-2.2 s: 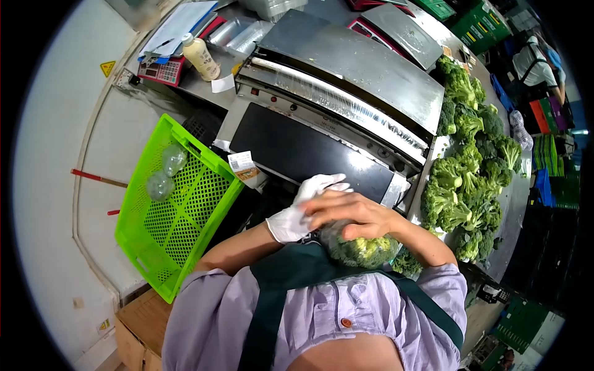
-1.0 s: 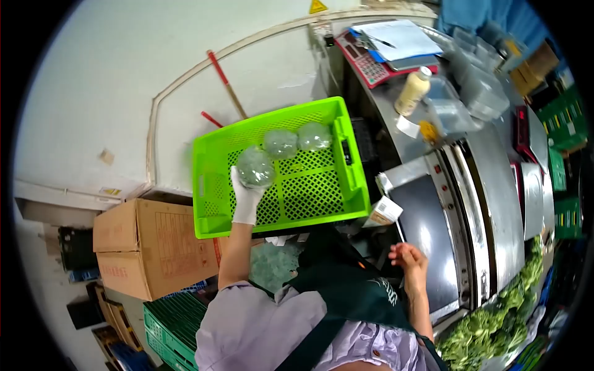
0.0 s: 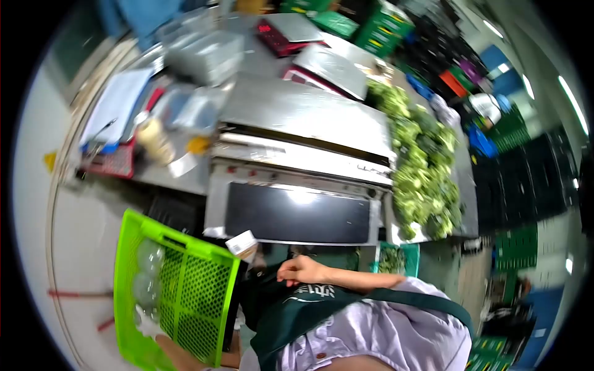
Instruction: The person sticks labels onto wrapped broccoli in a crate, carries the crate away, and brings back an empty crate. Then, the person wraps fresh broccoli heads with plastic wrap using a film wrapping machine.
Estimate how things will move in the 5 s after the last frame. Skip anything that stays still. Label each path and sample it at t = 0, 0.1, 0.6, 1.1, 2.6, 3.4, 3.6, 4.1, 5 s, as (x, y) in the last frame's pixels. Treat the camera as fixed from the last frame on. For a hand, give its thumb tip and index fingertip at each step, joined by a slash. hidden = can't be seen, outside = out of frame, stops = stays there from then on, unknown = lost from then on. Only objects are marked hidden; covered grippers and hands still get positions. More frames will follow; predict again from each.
fresh broccoli head: hidden hidden hidden hidden (431, 126) (386, 128) (340, 94) (333, 101) (333, 101)
left hand: (136, 308)/(140, 320) (135, 305)/(143, 307) (133, 285)/(128, 288) (145, 216)/(138, 211) (312, 157)/(309, 145) (389, 136)/(382, 113) (346, 96)/(335, 84) (336, 105)/(328, 85) (337, 107)/(328, 83)
right hand: (280, 275)/(280, 280) (285, 273)/(285, 278) (347, 244)/(344, 243) (451, 170)/(455, 166) (444, 129)/(429, 124) (430, 185)/(422, 177) (452, 195)/(453, 191) (460, 210)/(463, 210) (426, 220)/(429, 230)

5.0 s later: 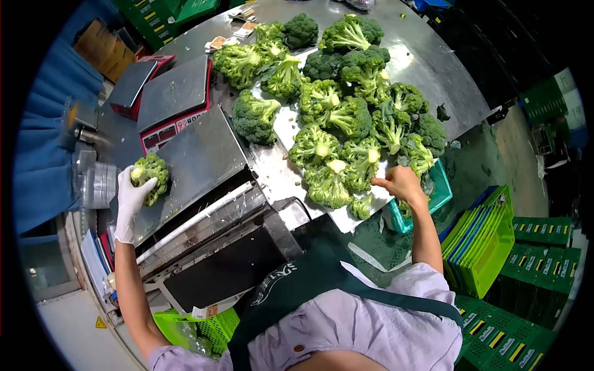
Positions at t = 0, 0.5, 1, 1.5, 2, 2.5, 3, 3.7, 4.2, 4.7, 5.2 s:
fresh broccoli head: (149, 177) (150, 176) (150, 176) (150, 177) (149, 176) (151, 176) (151, 176) (157, 202) (152, 209) stops
fresh broccoli head: (314, 147) (314, 147) (308, 148) (305, 103) (171, 95) (166, 98) (165, 99) (126, 178) (129, 183) stops
clear plastic wrap film: (200, 234) (200, 234) (200, 234) (200, 234) (200, 234) (200, 234) (200, 234) (200, 234) (200, 234) (194, 225) (199, 252)
left hand: (154, 181)/(135, 167) (153, 180)/(136, 166) (154, 179)/(136, 166) (152, 181)/(135, 168) (150, 183)/(134, 173) (151, 184)/(134, 173) (152, 184)/(135, 173) (152, 213)/(136, 199) (153, 231)/(126, 207) (155, 261)/(156, 250) (157, 293)/(158, 294)
right hand: (372, 185)/(389, 190) (363, 158)/(381, 150) (313, 157)/(315, 136) (325, 97)/(319, 92) (169, 89)/(172, 73) (167, 95)/(167, 68) (167, 102)/(163, 79) (142, 185)/(122, 179) (149, 178)/(123, 167) (218, 204)/(201, 210) (238, 249)/(236, 249)

